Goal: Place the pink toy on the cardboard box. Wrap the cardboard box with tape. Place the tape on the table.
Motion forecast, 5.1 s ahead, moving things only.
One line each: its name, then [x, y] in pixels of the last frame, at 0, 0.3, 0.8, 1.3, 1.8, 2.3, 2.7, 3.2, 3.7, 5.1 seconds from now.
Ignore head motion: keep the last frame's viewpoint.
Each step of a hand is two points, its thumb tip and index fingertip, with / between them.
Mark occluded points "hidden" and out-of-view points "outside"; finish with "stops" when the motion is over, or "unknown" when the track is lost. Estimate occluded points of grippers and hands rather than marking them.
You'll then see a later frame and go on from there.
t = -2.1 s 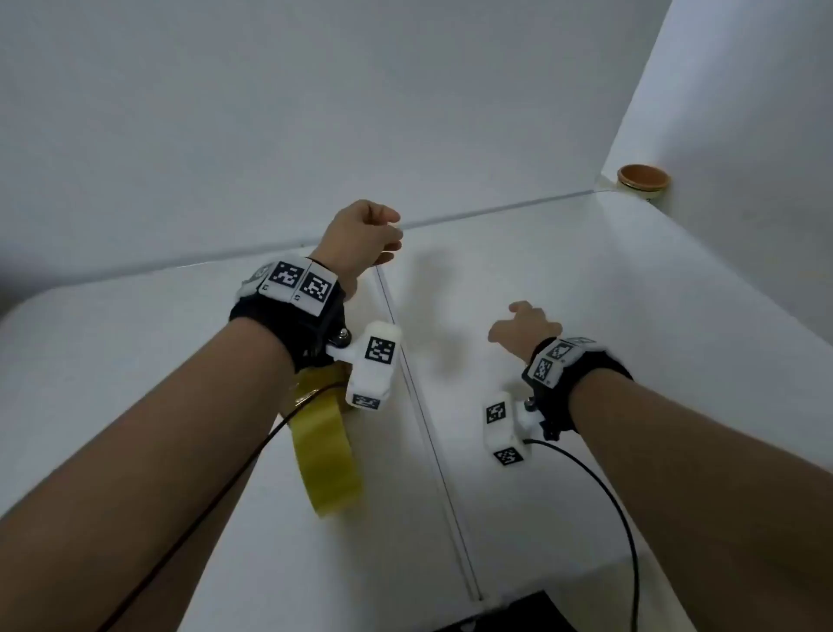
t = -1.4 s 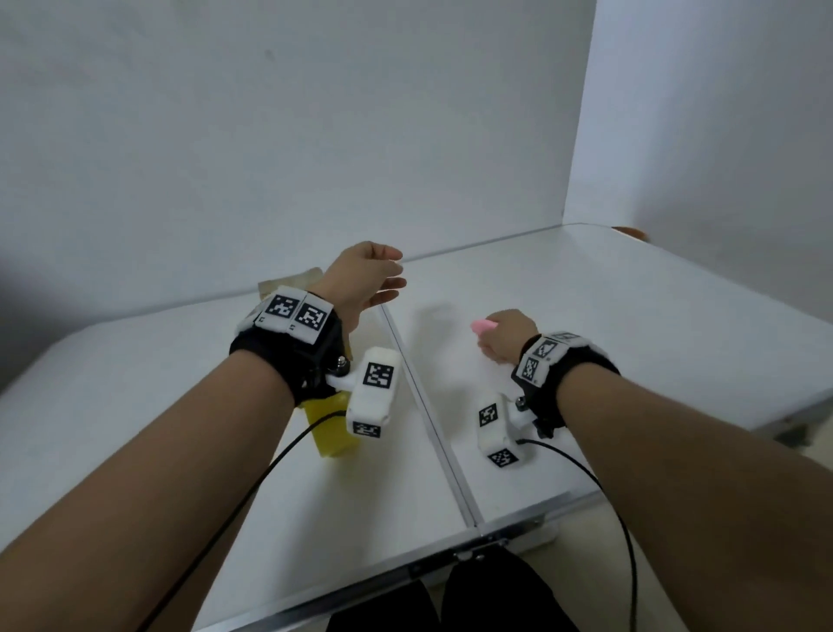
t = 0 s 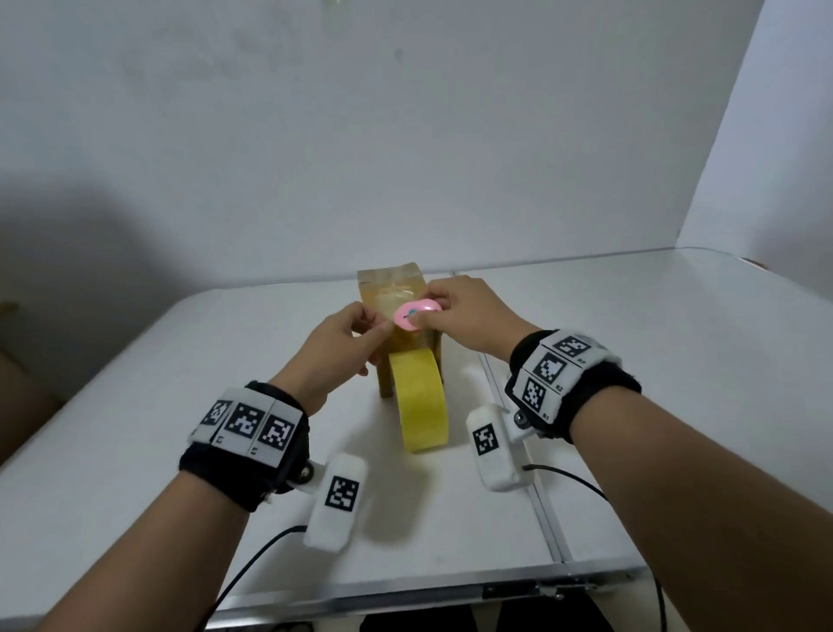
pink oval toy cutter: [418, 314] [420, 322] [421, 331] [417, 332] [420, 332] [416, 341] [411, 341] [421, 349] [414, 304] [407, 304]
yellow tape roll: [420, 399] [421, 400] [422, 411] [417, 410] [412, 419] [411, 419] [411, 417] [400, 424] [338, 399] [350, 368]
left hand: [390, 320]/[387, 328] [413, 347]/[391, 351] [417, 367]/[427, 357] [419, 377]/[426, 358] [414, 379]/[424, 367] [411, 378]/[425, 366] [410, 374]/[423, 366] [399, 377]/[414, 374] [336, 358]/[345, 347] [389, 306]/[368, 331]
right hand: [412, 319]/[417, 316] [414, 330]/[412, 319] [415, 339]/[405, 329] [411, 338]/[402, 329] [414, 338]/[406, 328] [409, 348]/[401, 340] [407, 348]/[403, 344] [431, 351]/[427, 356] [409, 307]/[405, 311] [404, 346]/[417, 328]

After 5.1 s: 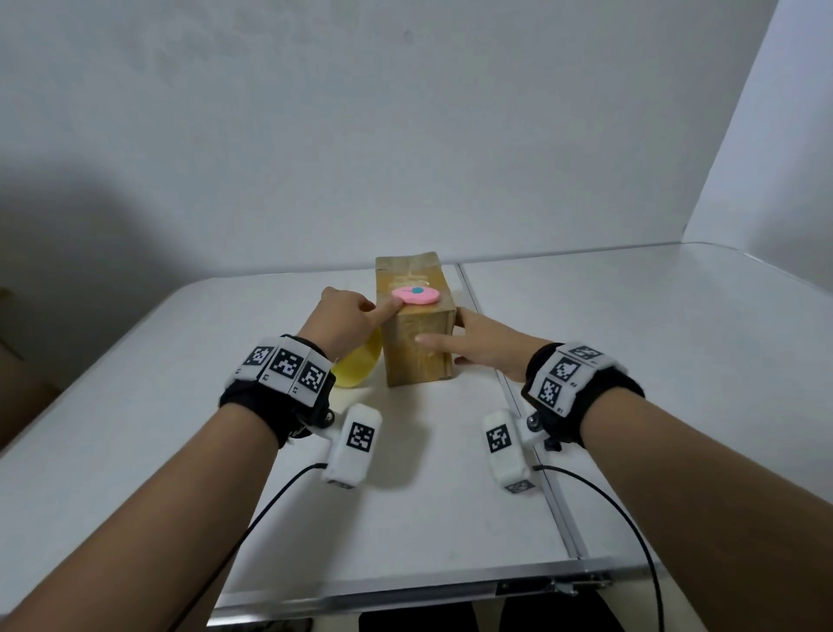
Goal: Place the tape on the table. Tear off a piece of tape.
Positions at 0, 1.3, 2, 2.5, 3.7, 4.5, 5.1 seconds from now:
yellow tape roll: [357, 358] [360, 358] [361, 359] [356, 356] [442, 355] [541, 384] [549, 383]
left hand: [398, 296]/[375, 321] [400, 298]/[375, 323] [401, 296]/[376, 325] [394, 289]/[376, 320] [451, 295]/[451, 255] [551, 351]/[542, 293] [548, 350]/[558, 329]
right hand: [415, 336]/[426, 319] [421, 369]/[432, 323] [433, 363]/[434, 326] [432, 363]/[437, 324] [456, 293]/[447, 292] [554, 325]/[551, 332] [557, 317]/[552, 322]

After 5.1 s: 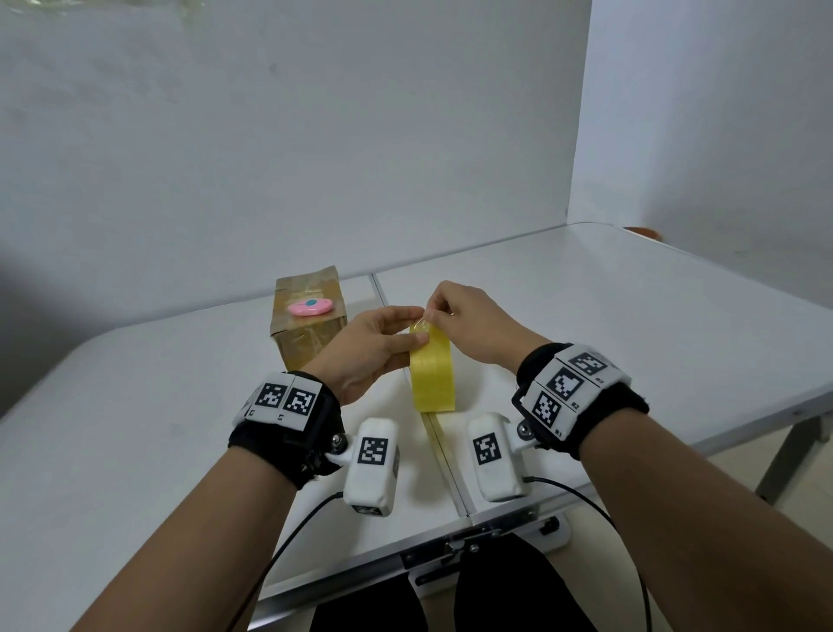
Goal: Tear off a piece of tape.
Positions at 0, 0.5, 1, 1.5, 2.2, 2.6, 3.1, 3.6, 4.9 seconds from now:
yellow tape roll: [432, 367] [433, 364] [428, 367] [429, 365] [431, 367] [431, 367] [430, 367] [438, 369] [454, 364]
left hand: [424, 338]/[433, 318] [427, 333]/[426, 323] [420, 313]/[418, 317] [414, 299]/[416, 296] [409, 293]/[402, 295] [420, 315]/[426, 308] [420, 311]/[424, 307] [422, 315]/[426, 320] [405, 364]/[419, 345]
right hand: [429, 308]/[428, 313] [425, 297]/[424, 301] [436, 322]/[423, 283] [435, 313]/[433, 312] [441, 310]/[448, 301] [442, 314]/[431, 309] [441, 317]/[430, 307] [440, 316]/[437, 319] [424, 331]/[443, 344]

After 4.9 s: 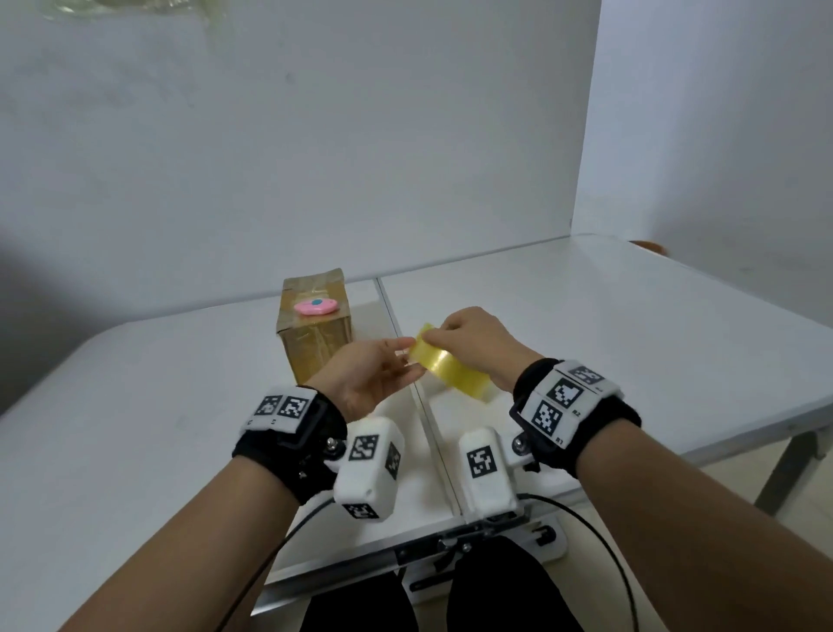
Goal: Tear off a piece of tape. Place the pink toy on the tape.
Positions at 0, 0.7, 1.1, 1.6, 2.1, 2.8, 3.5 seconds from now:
pink oval toy cutter: [316, 306] [316, 306] [307, 306] [297, 306] [305, 303] [427, 276] [513, 316]
yellow tape roll: [453, 365] [510, 324] stops
left hand: [406, 364]/[420, 346] [422, 337]/[445, 332] [371, 281]/[388, 276] [226, 317]/[242, 297] [224, 325]/[244, 306] [327, 274]/[357, 265] [457, 306]/[473, 300]
right hand: [425, 333]/[443, 346] [492, 330]/[504, 333] [393, 278]/[411, 271] [294, 306]/[315, 291] [298, 306]/[321, 308] [422, 290]/[418, 268] [504, 319]/[515, 313]

